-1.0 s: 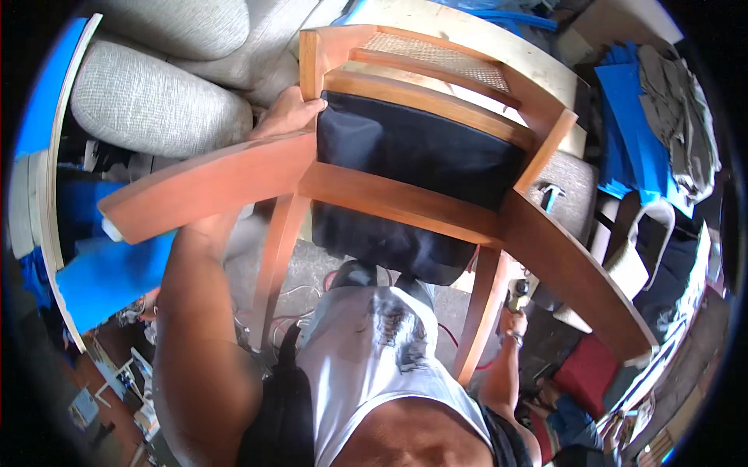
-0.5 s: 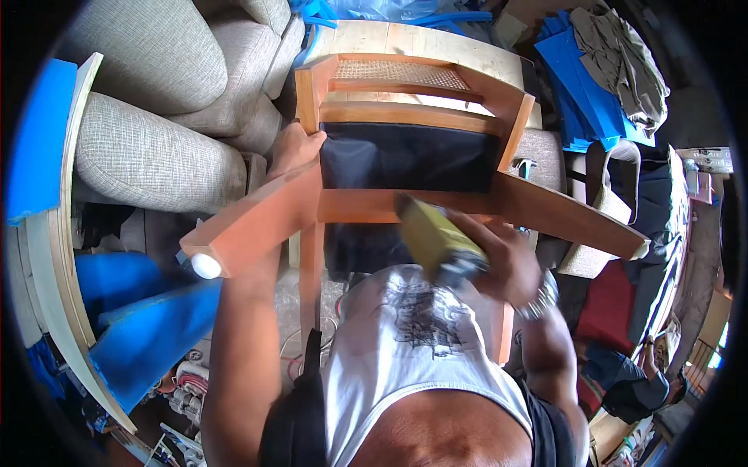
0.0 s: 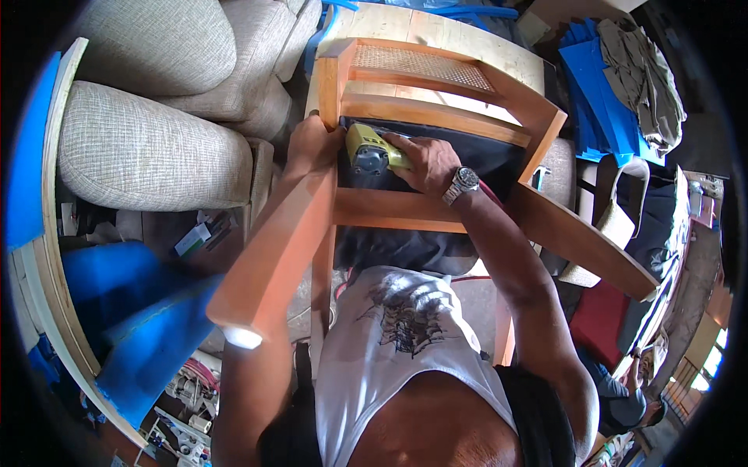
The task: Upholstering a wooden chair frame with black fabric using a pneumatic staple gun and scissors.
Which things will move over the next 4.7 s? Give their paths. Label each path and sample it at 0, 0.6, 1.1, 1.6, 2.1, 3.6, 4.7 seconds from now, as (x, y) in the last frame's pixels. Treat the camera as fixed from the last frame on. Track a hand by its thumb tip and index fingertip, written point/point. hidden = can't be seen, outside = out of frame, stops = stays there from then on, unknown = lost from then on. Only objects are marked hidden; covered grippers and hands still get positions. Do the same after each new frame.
wooden chair frame with black fabric seat: (418, 198) (420, 200) (417, 202) (415, 191) (421, 187) (440, 198) (440, 198)
yellow-green pneumatic staple gun: (374, 151) (374, 143) (362, 151) (372, 204) (547, 366) (487, 302) (487, 302)
metal scissors: hidden hidden hidden hidden (558, 255) (551, 225) (488, 255)
black fabric piece: (397, 257) (397, 257) (397, 257) (397, 257) (397, 257) (397, 257) (402, 272)
red air hose: (491, 196) (475, 280) (484, 189) (512, 234) (471, 307) (510, 299) (510, 299)
left hand: (340, 129)/(324, 127) (346, 129)/(330, 126) (336, 144)/(334, 136) (273, 167)/(284, 169) (300, 217)/(306, 206) (439, 284)/(431, 280) (462, 266)/(457, 266)
right hand: (396, 169)/(387, 135) (393, 164)/(387, 131) (386, 164)/(378, 134) (386, 218)/(385, 183) (518, 382)/(532, 359) (534, 241)/(532, 244) (500, 279)/(502, 267)

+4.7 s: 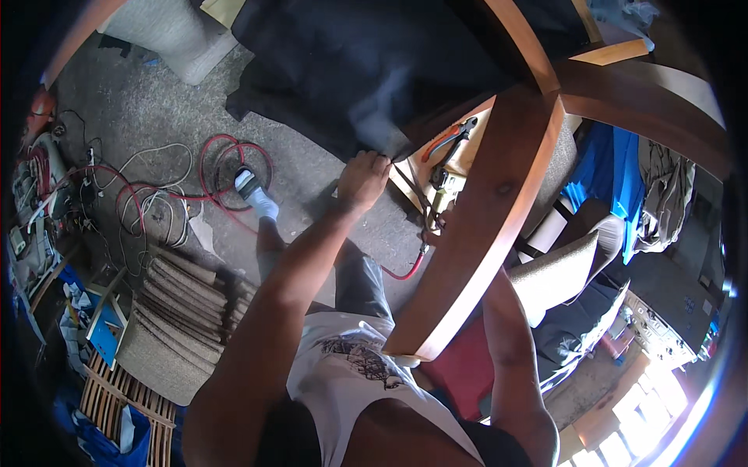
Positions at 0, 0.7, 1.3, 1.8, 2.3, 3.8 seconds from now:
metal scissors: (417, 195) (409, 159) (371, 114) (305, 55) (311, 192) hidden
black fabric piece: (306, 114) (304, 118) (296, 111) (271, 110) (249, 103) (214, 88)
left hand: (388, 166)/(383, 162) (381, 171)/(375, 168) (333, 196)/(329, 195) (265, 216)/(262, 211) (153, 166)/(143, 160) (193, 223)/(188, 220)
right hand: (427, 224)/(437, 211) (408, 192)/(422, 174) (365, 144)/(377, 137) (291, 73)/(315, 64) (310, 218)/(319, 214) (418, 161)/(421, 164)

